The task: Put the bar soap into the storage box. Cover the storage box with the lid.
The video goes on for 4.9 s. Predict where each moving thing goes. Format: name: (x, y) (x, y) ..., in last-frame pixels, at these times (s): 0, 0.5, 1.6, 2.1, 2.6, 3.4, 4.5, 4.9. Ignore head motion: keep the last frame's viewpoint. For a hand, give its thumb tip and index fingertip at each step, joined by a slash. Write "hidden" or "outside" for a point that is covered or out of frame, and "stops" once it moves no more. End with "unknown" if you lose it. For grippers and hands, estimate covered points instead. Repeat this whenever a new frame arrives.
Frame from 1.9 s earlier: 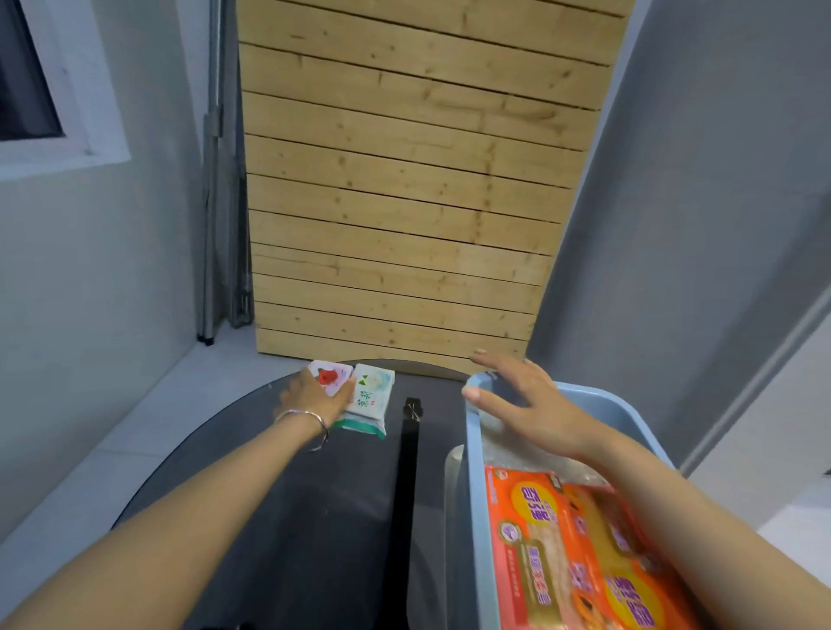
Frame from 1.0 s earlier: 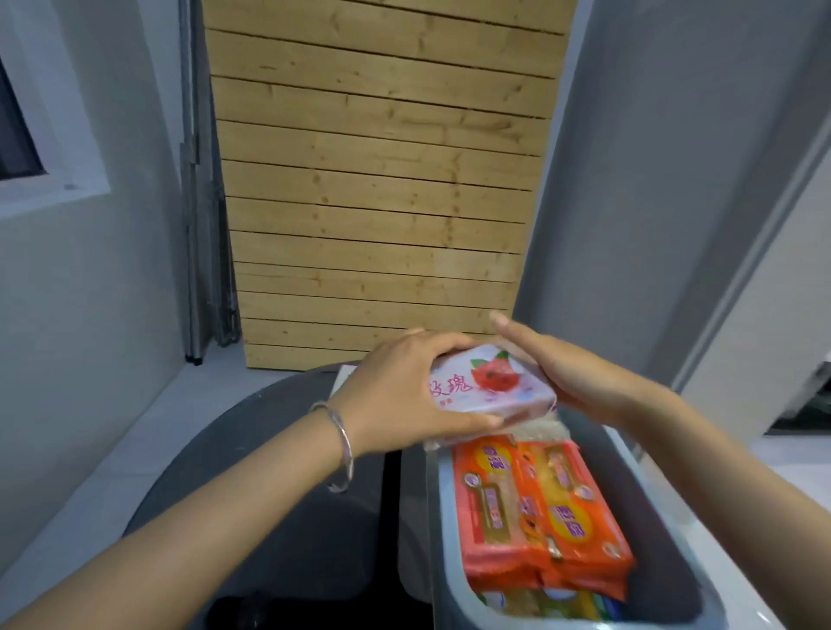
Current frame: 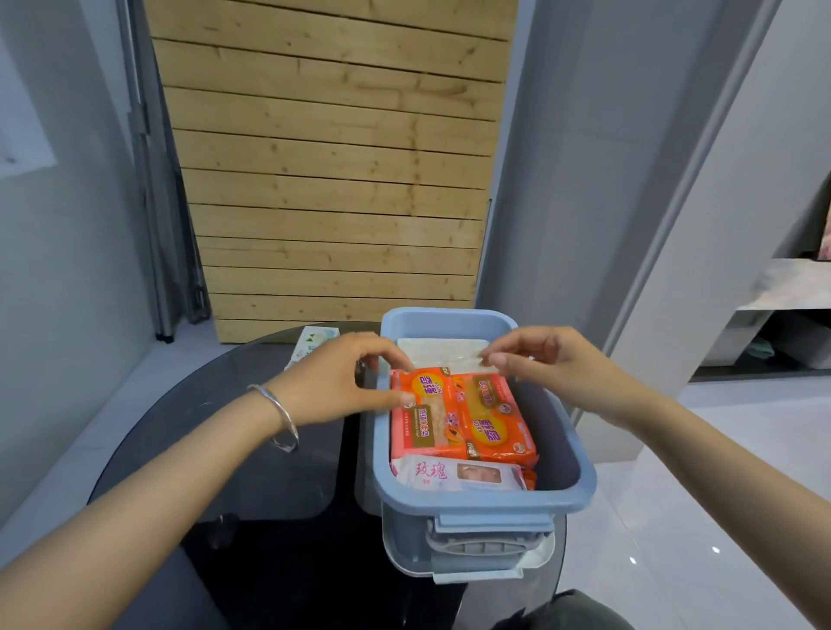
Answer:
pink and white rose soap bar: (460, 475) (460, 475) (460, 475) (460, 475) (460, 477) (299, 473) (236, 470) (236, 470)
green and white jasmine soap bar: (313, 343) (313, 346) (436, 309) (454, 345) (453, 345) (322, 325) (290, 340) (290, 340)
blue plastic storage box: (470, 442) (470, 442) (470, 442) (470, 442) (472, 425) (327, 412) (270, 421) (270, 421)
white box lid with handle: (448, 465) (448, 465) (448, 465) (448, 465) (448, 465) (448, 465) (448, 465) (513, 480)
left hand: (410, 393)/(413, 369) (320, 355)/(304, 340) (433, 336)/(440, 280) (440, 347)/(414, 279) (408, 373)/(407, 338) (266, 361)/(259, 328) (440, 332)/(412, 310) (461, 423)/(413, 408)
right hand: (490, 354)/(477, 356) (413, 326)/(409, 321) (485, 298)/(489, 280) (535, 341)/(524, 328) (531, 373)/(502, 368) (383, 356)/(367, 337) (469, 392)/(452, 389) (552, 459)/(539, 444)

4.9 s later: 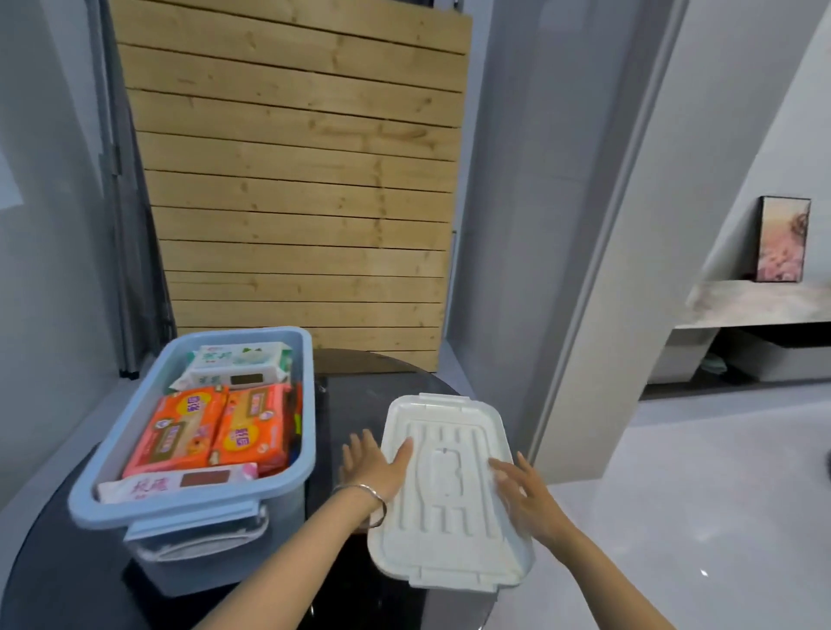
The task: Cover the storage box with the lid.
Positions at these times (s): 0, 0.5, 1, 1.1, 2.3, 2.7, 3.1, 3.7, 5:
blue plastic storage box: (208, 448) (208, 448) (208, 448) (208, 448) (208, 448) (174, 495) (261, 458) (295, 425) (276, 418)
white box lid with handle: (448, 487) (477, 421) (127, 148) (46, 141) (177, 409) (183, 412) (243, 381) (281, 359) (238, 355)
left hand: (408, 439)/(366, 427) (432, 381)/(404, 373) (260, 110)/(347, 181) (213, 129)/(287, 176) (162, 370)/(176, 369) (161, 375)/(187, 383) (194, 375)/(211, 389) (225, 362)/(202, 384) (160, 368)/(170, 368)
right hand: (496, 470)/(487, 457) (531, 375)/(511, 354) (269, 206)/(289, 140) (231, 176)/(248, 133) (294, 375)/(282, 367) (297, 376)/(286, 375) (371, 384)/(351, 387) (356, 390)/(379, 378) (365, 349)/(388, 336)

